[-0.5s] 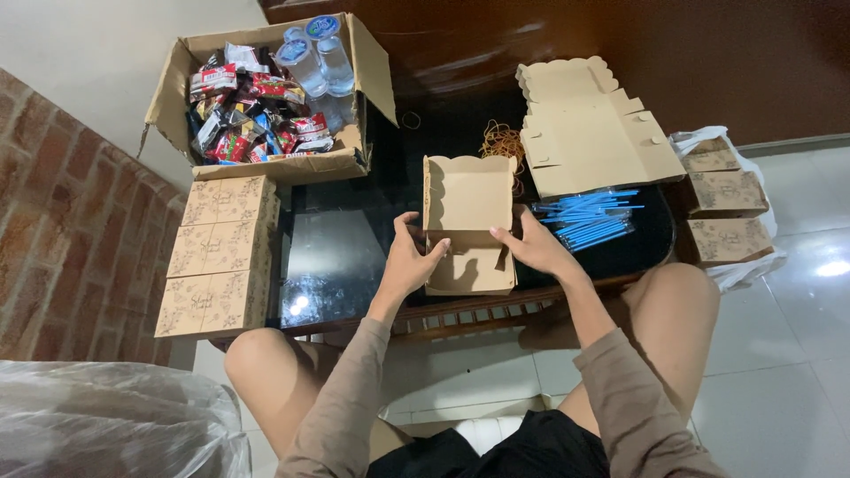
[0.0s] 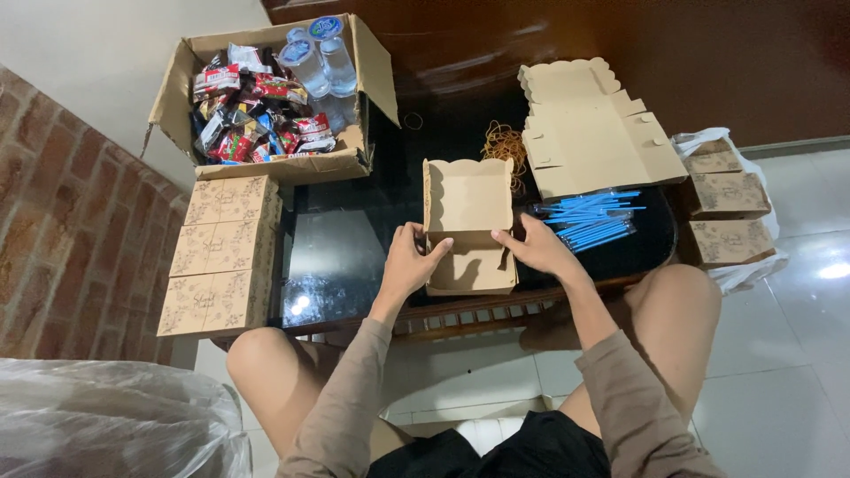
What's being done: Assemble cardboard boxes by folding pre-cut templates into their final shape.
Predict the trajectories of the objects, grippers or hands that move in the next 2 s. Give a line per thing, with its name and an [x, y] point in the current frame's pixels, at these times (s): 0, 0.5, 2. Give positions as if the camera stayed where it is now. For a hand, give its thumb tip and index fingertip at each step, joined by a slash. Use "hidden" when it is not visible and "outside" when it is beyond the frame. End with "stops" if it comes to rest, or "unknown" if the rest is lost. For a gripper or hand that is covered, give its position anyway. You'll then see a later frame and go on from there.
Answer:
open kraft cardboard box with scalloped lid: [469, 231] [465, 231] [433, 236]
left hand: [450, 245]/[427, 240] [440, 239]/[422, 240] [479, 239]/[477, 240]
right hand: [492, 234]/[502, 227] [496, 235]/[513, 253] [472, 244]/[478, 258]

